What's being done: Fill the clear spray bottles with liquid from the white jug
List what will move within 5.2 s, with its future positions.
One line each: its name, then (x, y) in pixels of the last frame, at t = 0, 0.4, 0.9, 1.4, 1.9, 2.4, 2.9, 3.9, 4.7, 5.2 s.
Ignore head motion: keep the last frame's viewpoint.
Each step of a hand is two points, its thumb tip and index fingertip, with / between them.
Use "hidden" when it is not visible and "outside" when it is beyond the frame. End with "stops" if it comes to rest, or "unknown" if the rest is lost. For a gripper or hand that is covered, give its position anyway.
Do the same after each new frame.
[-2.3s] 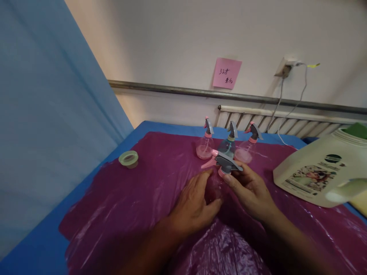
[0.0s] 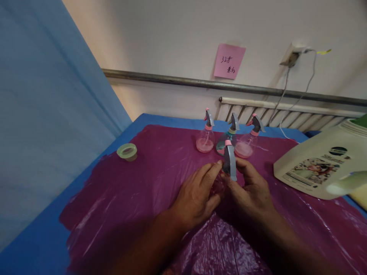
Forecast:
clear pink spray bottle: (221, 187) (221, 186) (223, 186) (222, 187) (221, 186) (219, 181) (218, 183) (188, 164) (166, 134) (168, 134)
grey and pink spray head: (230, 160) (231, 158) (231, 160) (231, 161) (231, 160) (230, 158) (227, 158) (189, 138) (164, 114) (167, 113)
left hand: (218, 192)/(222, 164) (218, 193)/(223, 164) (217, 194)/(222, 163) (218, 193)/(222, 162) (217, 193)/(223, 161) (215, 193)/(217, 159) (215, 190)/(219, 161) (195, 171)/(185, 150) (173, 139)/(163, 129) (175, 138)/(161, 125)
right hand: (222, 175)/(225, 161) (222, 176)/(231, 154) (226, 176)/(230, 153) (226, 175)/(232, 159) (226, 175)/(234, 167) (226, 174)/(236, 151) (224, 174)/(230, 162) (222, 178)/(219, 167) (218, 180)/(211, 174) (218, 181)/(210, 176)

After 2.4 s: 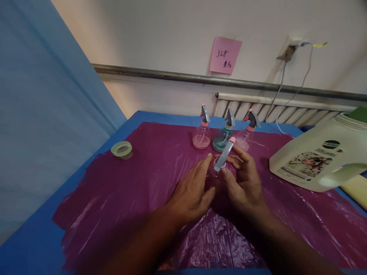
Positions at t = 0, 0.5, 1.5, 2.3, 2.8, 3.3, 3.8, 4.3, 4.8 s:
clear pink spray bottle: (214, 177) (213, 179) (184, 161) (161, 132) (163, 132) (167, 133) stops
grey and pink spray head: (224, 154) (221, 155) (183, 136) (158, 111) (161, 110) (164, 110) stops
clear pink spray bottle: (201, 137) (201, 137) (201, 137) (201, 137) (201, 137) (201, 138) (202, 139) (217, 175) (216, 181)
grey and pink spray head: (205, 115) (205, 115) (205, 115) (205, 115) (205, 115) (203, 115) (204, 113) (242, 149) (231, 155)
left hand: (211, 189)/(212, 155) (211, 187)/(214, 158) (190, 168)/(180, 148) (169, 136)/(158, 126) (170, 135)/(155, 123) (203, 142)/(190, 126) (205, 140)/(196, 128) (226, 181)/(218, 159) (222, 188)/(218, 165)
right hand: (221, 170)/(231, 147) (219, 170)/(225, 158) (217, 174)/(213, 163) (213, 177)/(206, 171) (213, 177)/(205, 172) (213, 176)/(206, 171) (218, 173)/(210, 167) (227, 163)/(232, 154) (221, 170)/(227, 153)

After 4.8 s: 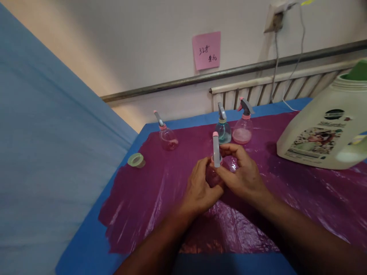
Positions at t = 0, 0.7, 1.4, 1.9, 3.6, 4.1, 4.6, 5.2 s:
clear pink spray bottle: (214, 175) (216, 175) (214, 175) (214, 175) (214, 175) (215, 174) (221, 172) (223, 163)
grey and pink spray head: (216, 150) (213, 153) (214, 152) (215, 152) (216, 149) (227, 153) (171, 179) (131, 198)
left hand: (222, 180)/(216, 159) (224, 183)/(215, 162) (226, 182)/(200, 148) (226, 182)/(206, 148) (225, 182)/(206, 148) (231, 185)/(207, 149) (232, 185)/(212, 152) (233, 185)/(216, 153)
right hand: (216, 164)/(219, 147) (218, 167)/(220, 146) (218, 169)/(220, 145) (219, 169)/(221, 145) (217, 167)/(219, 151) (225, 171)/(230, 147) unknown

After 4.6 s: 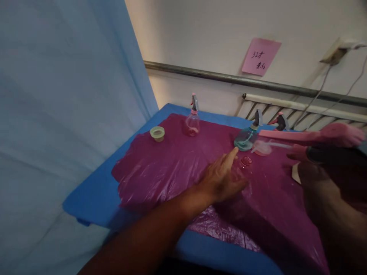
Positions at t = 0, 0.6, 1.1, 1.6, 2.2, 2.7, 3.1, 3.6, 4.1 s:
white jug with green spout: (296, 173) (296, 173) (296, 173) (296, 173) (330, 158) (349, 160) (332, 159) (309, 158) (307, 160)
clear pink spray bottle: (243, 168) (246, 161) (244, 164) (232, 165) (229, 164) (232, 164) (233, 165) (235, 167) (238, 152)
grey and pink spray head: (206, 156) (151, 162) (155, 169) (160, 161) stops
left hand: (248, 183)/(237, 148) (248, 184)/(239, 151) (239, 179)/(236, 150) (236, 177)/(231, 149) (238, 172)/(225, 150) (238, 172)/(226, 148) (240, 175)/(229, 151) (245, 180)/(232, 156) (249, 161)/(230, 136)

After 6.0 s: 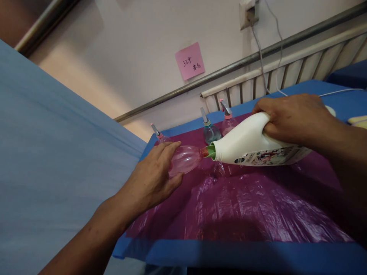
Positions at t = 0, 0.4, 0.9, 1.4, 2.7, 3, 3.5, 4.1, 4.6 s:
clear pink spray bottle: (185, 160) (185, 159) (185, 159) (186, 159) (187, 158) (187, 157) (188, 156) (189, 155) (193, 154)
left hand: (179, 172)/(183, 145) (178, 172)/(184, 148) (178, 169)/(185, 147) (178, 169)/(185, 148) (177, 169)/(187, 147) (177, 168)/(188, 147) (177, 168)/(189, 146) (178, 166)/(192, 146) (180, 162)/(193, 145)

